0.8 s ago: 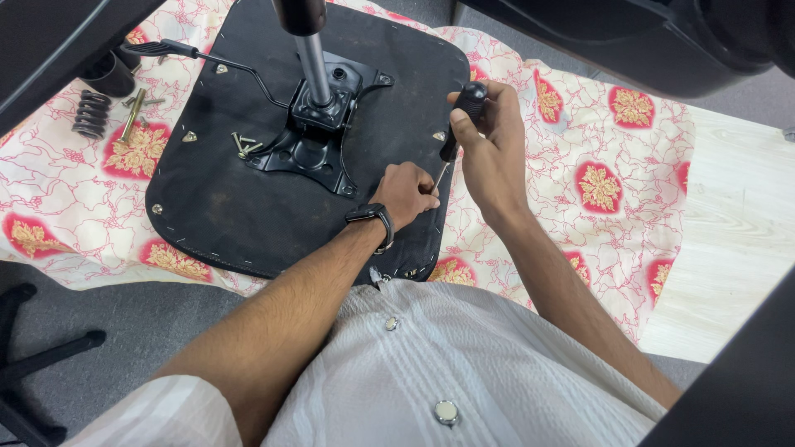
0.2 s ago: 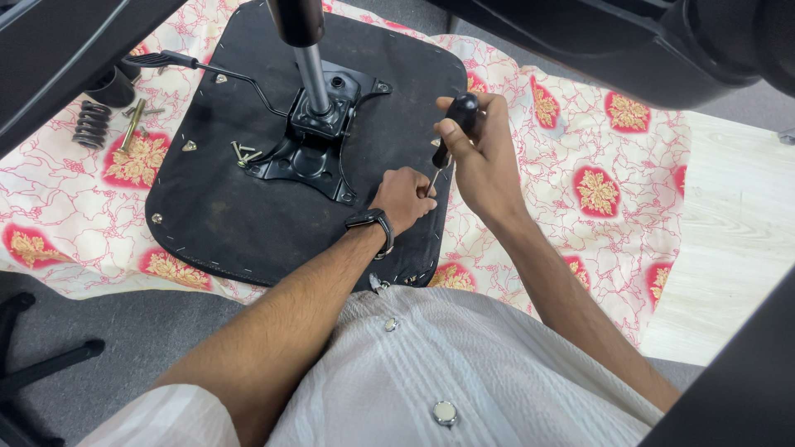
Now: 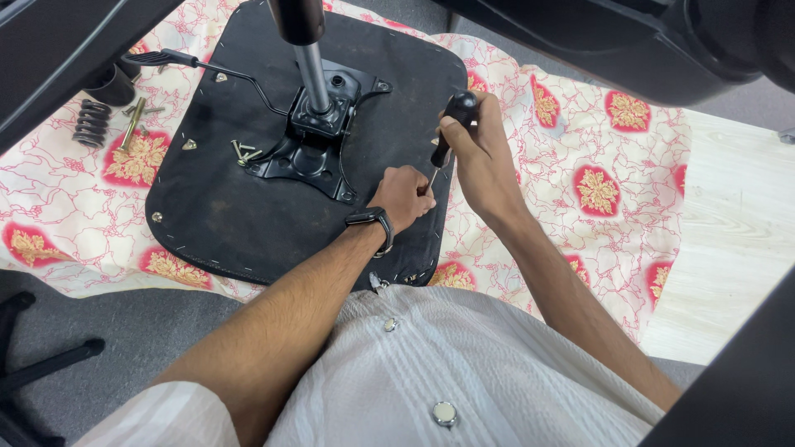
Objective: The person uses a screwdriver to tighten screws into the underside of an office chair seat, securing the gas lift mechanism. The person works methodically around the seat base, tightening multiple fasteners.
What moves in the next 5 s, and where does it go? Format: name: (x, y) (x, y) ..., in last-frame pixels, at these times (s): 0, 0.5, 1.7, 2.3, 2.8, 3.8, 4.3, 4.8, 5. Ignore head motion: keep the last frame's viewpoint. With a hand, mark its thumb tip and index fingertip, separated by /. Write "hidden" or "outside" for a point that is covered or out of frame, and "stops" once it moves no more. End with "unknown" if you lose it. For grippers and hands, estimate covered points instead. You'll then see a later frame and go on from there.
black-handled screwdriver: (450, 134) (445, 135) (457, 128) (470, 139) (462, 133) (404, 128) (423, 129) (474, 102) (481, 96)
small metal screw: hidden hidden hidden (419, 201) (381, 170) (276, 159) (264, 164) stops
left hand: (433, 199)/(427, 206) (435, 201)/(421, 205) (437, 201)/(420, 201) (430, 202)/(412, 203) (385, 173)/(381, 173) (281, 163)/(279, 168) (283, 169)/(255, 164) (377, 164)/(375, 148) (409, 182)/(410, 149)
right hand: (446, 120)/(452, 113) (433, 129)/(461, 108) (456, 120)/(460, 92) (474, 122)/(482, 102) (470, 114)/(476, 103) (400, 117)/(413, 99) (423, 116)/(435, 98) (482, 89)/(500, 73) (486, 83)/(505, 63)

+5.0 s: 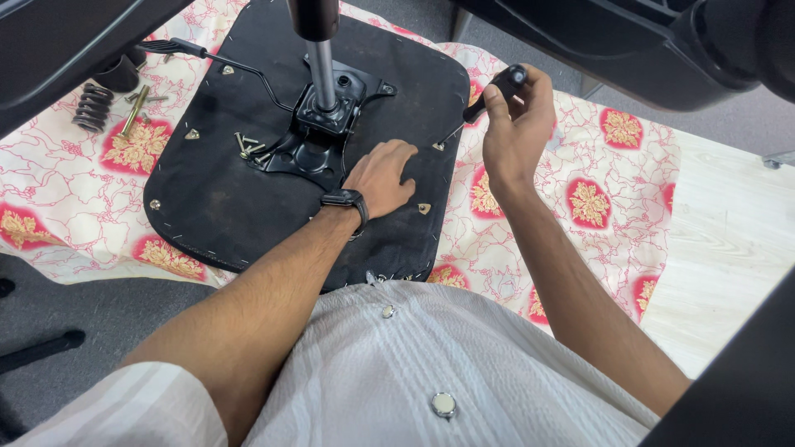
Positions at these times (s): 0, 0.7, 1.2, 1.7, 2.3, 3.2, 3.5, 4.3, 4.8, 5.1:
black-handled screwdriver: (486, 102) (483, 98) (482, 97) (472, 84) (508, 77) (484, 89) (482, 89) (467, 88) (460, 86) (471, 86)
left hand: (410, 183)/(412, 150) (435, 206)/(432, 154) (434, 201)/(429, 153) (426, 209)/(428, 158) (423, 209)/(426, 161) (427, 209)/(428, 160) (426, 210)/(428, 159) (424, 198)/(428, 156) (439, 176)/(435, 143) (456, 149)/(450, 122)
right hand: (491, 90)/(510, 72) (488, 87)/(504, 72) (469, 78)/(486, 55) (494, 36)/(471, 66) (515, 42)/(534, 32) (480, 69)/(494, 54) (476, 68)/(491, 53) (458, 66)/(481, 51) (452, 71)/(473, 62) (471, 71)/(483, 55)

